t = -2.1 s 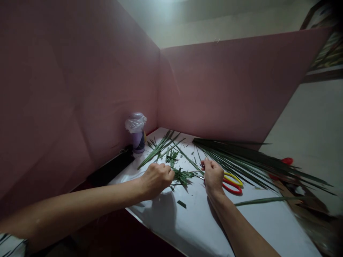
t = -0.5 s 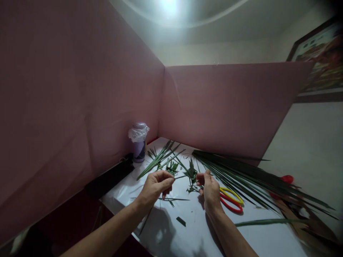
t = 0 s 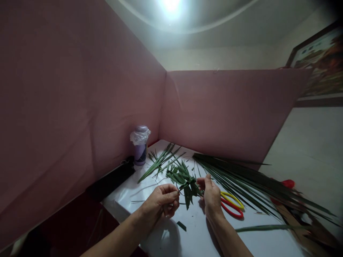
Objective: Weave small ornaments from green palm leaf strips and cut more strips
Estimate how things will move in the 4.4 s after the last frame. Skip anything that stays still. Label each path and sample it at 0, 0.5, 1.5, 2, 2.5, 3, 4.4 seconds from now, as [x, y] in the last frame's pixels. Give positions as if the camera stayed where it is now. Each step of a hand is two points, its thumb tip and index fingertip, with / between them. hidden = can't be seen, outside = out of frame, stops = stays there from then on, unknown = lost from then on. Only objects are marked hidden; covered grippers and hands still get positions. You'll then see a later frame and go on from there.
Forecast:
left hand: [179, 192]/[176, 195] [183, 188]/[182, 196] [170, 173]/[173, 175] [172, 177]/[176, 181] [180, 188]/[178, 193] [184, 195]/[180, 199] [162, 164]/[164, 168]
right hand: [206, 175]/[198, 180] [204, 175]/[197, 182] [206, 172]/[193, 177] [188, 178]/[187, 176] unknown

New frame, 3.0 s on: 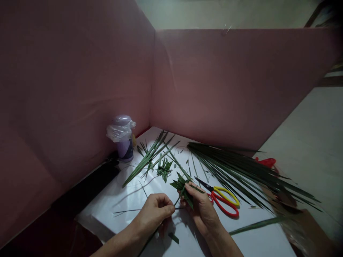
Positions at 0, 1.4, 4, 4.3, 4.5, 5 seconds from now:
large woven palm leaf ornament: [183, 187] [183, 189] hidden [184, 184] [187, 183] [192, 181]
small woven palm leaf ornament: [164, 169] [162, 170] [157, 130] stops
left hand: [177, 206]/[172, 210] [151, 164]/[154, 168] [159, 121]/[157, 120] [161, 124]/[161, 122] [172, 125]/[171, 121] [185, 181]/[180, 188]

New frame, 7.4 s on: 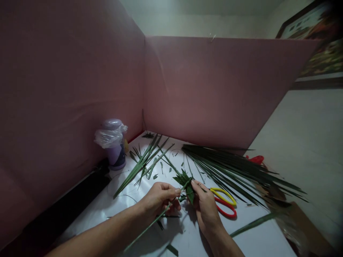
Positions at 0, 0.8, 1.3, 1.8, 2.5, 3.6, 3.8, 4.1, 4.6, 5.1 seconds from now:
large woven palm leaf ornament: [186, 185] [172, 198] [168, 189] [168, 190] [171, 192] [173, 193] [172, 194] [167, 194] [172, 192] [175, 192]
left hand: [181, 190]/[179, 197] [160, 188]/[158, 195] [133, 215]/[151, 197] [133, 201]/[139, 205] [143, 200]/[150, 199] [142, 193]/[148, 193] [143, 193]/[148, 193] [139, 190]/[146, 189] [144, 204]/[150, 202] [148, 218]/[156, 214]
right hand: [190, 180]/[192, 185] [188, 180]/[184, 186] [189, 182]/[186, 189] [186, 184]/[185, 189] [187, 184]/[185, 188] [189, 182]/[186, 188] [189, 183]/[186, 187] stops

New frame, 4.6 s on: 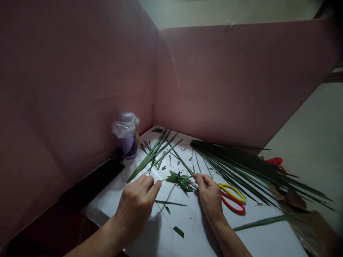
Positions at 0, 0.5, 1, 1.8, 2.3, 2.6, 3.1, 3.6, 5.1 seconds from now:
large woven palm leaf ornament: [180, 181] [182, 181] [185, 177] [181, 176] [179, 174] [177, 174] stops
left hand: [154, 187]/[160, 187] [157, 200]/[164, 198] [159, 177]/[165, 179] [159, 169]/[164, 172] [158, 169]/[162, 171] [157, 169]/[161, 171] [157, 168]/[161, 169] [158, 167]/[162, 169] [157, 175]/[161, 178]

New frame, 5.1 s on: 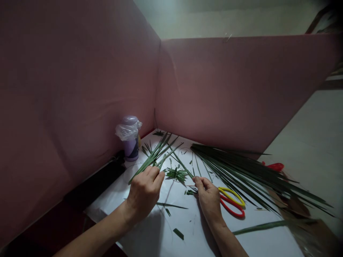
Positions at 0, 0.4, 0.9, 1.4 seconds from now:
large woven palm leaf ornament: [176, 175] [172, 175] [166, 138] [161, 140]
left hand: [158, 176]/[162, 180] [159, 162]/[160, 166] [161, 122]/[162, 125] [162, 123]/[163, 125]
right hand: [196, 177]/[193, 181] [197, 177]/[193, 182] [194, 177]/[192, 183] [187, 180]/[185, 188]

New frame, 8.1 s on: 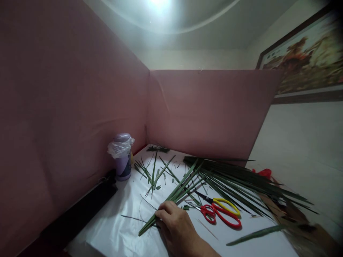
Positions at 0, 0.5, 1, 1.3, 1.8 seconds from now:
single narrow palm leaf strip: [154, 170] [154, 170] [154, 170] [154, 169] [143, 171]

